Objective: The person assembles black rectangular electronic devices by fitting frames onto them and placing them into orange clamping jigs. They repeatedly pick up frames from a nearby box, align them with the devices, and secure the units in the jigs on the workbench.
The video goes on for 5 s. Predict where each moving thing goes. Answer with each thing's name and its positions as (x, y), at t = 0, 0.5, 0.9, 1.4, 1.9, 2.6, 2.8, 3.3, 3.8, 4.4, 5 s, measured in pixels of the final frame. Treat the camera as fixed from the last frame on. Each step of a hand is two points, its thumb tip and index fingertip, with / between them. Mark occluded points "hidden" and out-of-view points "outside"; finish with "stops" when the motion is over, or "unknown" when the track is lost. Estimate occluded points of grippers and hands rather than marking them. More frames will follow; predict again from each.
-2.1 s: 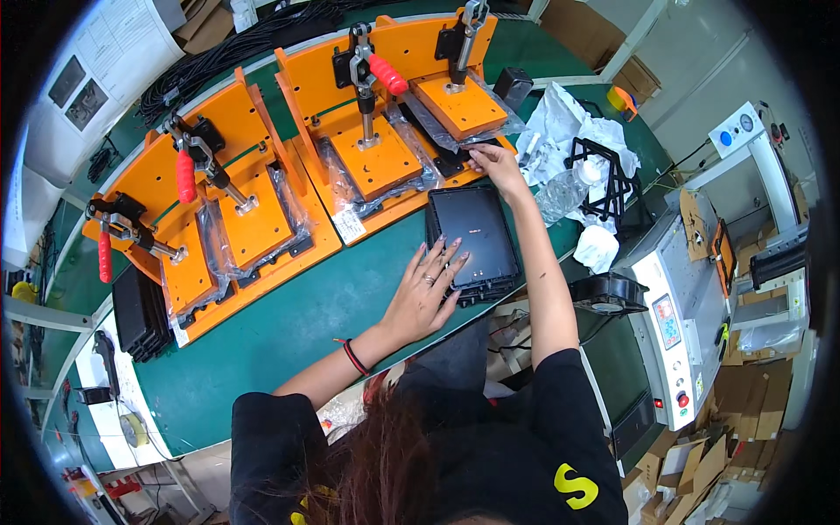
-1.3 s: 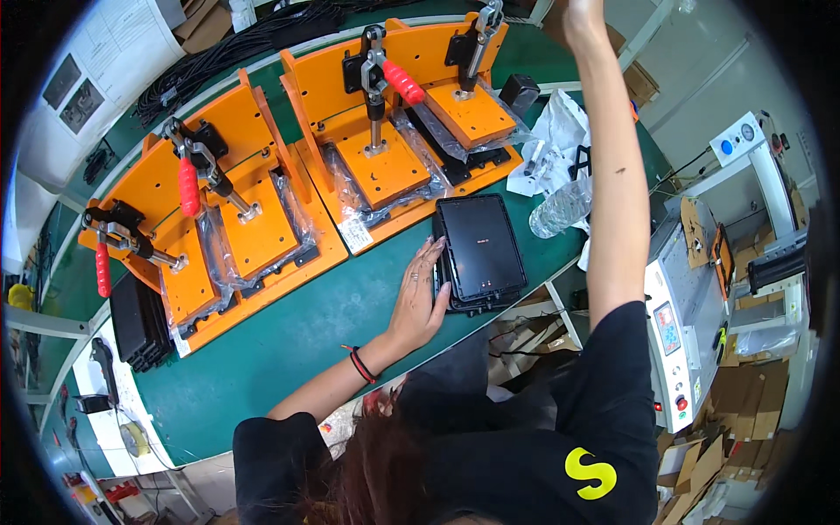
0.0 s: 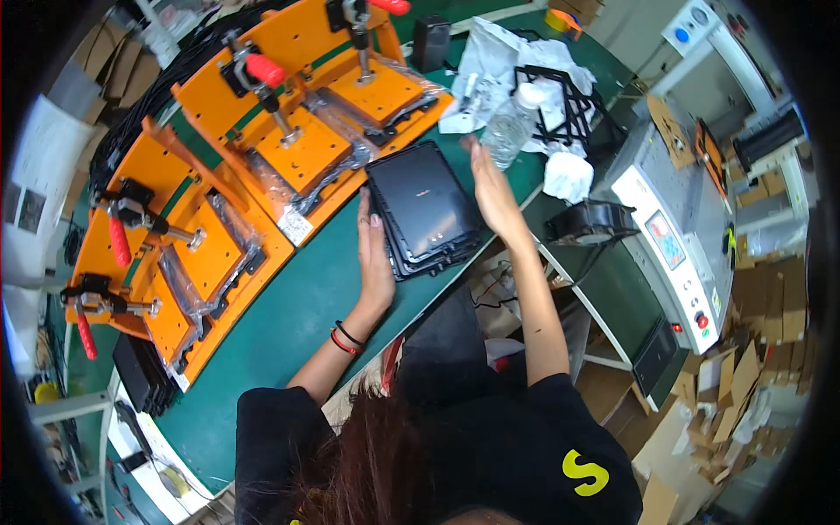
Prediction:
black rectangular plastic frame: hidden hidden hidden hidden hidden outside (648, 505) (663, 355) (650, 357) (675, 381) (672, 390)
left hand: (375, 217)/(370, 192) (359, 217)/(370, 190) (366, 197)/(356, 169) (628, 301)/(650, 295) (626, 285)/(633, 275) (630, 329)/(634, 320) (641, 406)/(636, 412) (624, 328)/(629, 306) (627, 317)/(629, 300) (626, 299)/(629, 295) (708, 188)/(693, 129)
right hand: (476, 144)/(466, 136) (435, 206)/(434, 182) (486, 250)/(507, 206) outside (567, 516)/(572, 515) outside (650, 504)/(649, 496) (601, 404)/(622, 387) (588, 395)/(611, 377) (619, 412)/(628, 406) (620, 421)/(627, 416)

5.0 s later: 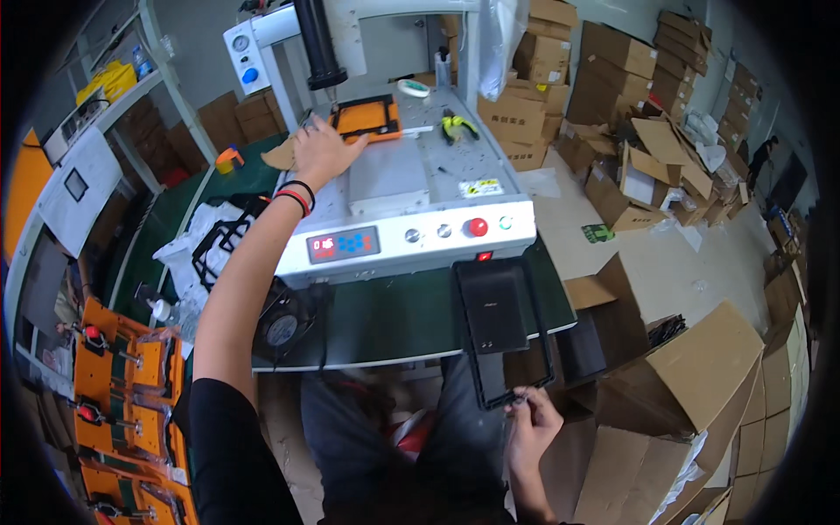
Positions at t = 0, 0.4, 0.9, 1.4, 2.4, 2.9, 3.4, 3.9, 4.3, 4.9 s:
black rectangular plastic frame: (503, 332) (522, 341) (513, 340) (515, 344) (507, 233) (360, 133) (364, 148) (360, 139) stops
black rectangular plastic frame: (364, 118) (364, 118) (361, 123) (365, 126) (363, 127) (186, 254) (214, 311) (335, 353) (425, 378) (420, 432)
left hand: (367, 134)/(311, 122) (393, 124)/(327, 107) (388, 125)/(324, 104) (388, 127)/(324, 103) (389, 124)/(328, 109) (178, 297)/(142, 240) (212, 378)/(162, 314) (329, 424)/(275, 341) (420, 450)/(359, 368) (342, 415)/(475, 431)
right hand: (516, 399)/(516, 389) (525, 403)/(527, 393) (518, 406)/(520, 396) (520, 409)/(522, 398) (529, 302)/(524, 286) (368, 150)/(368, 148) (362, 170)/(366, 167) (510, 255)/(516, 221) (486, 372)/(468, 275) (457, 415)/(405, 352)

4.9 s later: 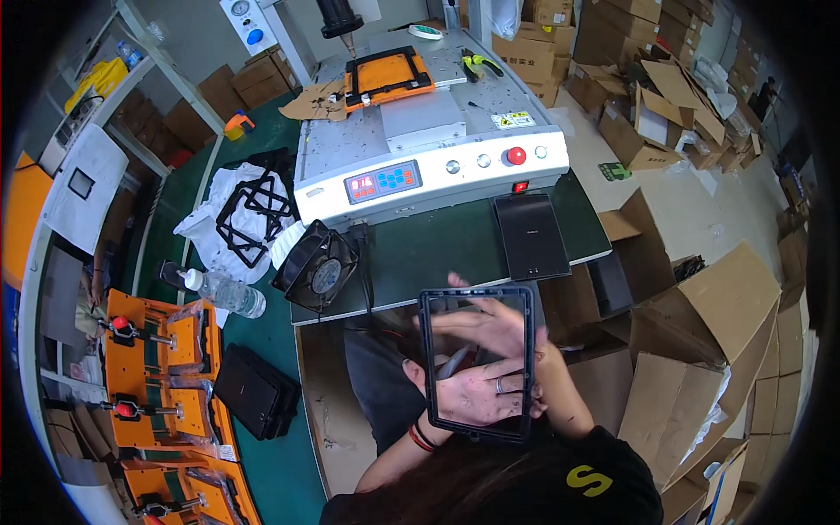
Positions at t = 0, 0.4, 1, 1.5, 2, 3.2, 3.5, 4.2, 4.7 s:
black rectangular plastic frame: (478, 364) (422, 345) (398, 308) (397, 316) (409, 320) (501, 302) (350, 311) (280, 455) (264, 418)
black back panel with logo: (530, 236) (528, 236) (436, 306) (399, 315) (411, 320) (500, 302) (349, 311) (279, 456) (264, 417)
left hand: (398, 355)/(532, 356) (364, 373)/(454, 311) (374, 350)/(429, 291) (357, 362)/(425, 277) (373, 366)/(433, 302) (514, 358)/(410, 296) (392, 363)/(368, 300) (259, 515)/(241, 484) (165, 382)/(146, 368)
right hand: (518, 338)/(459, 281) (512, 279)/(548, 239) (461, 383)/(461, 328) (428, 393)/(426, 343) (435, 385)/(420, 347) (530, 416)/(477, 375) (451, 404)/(413, 335) (340, 490)/(293, 406) (308, 471)/(288, 385)

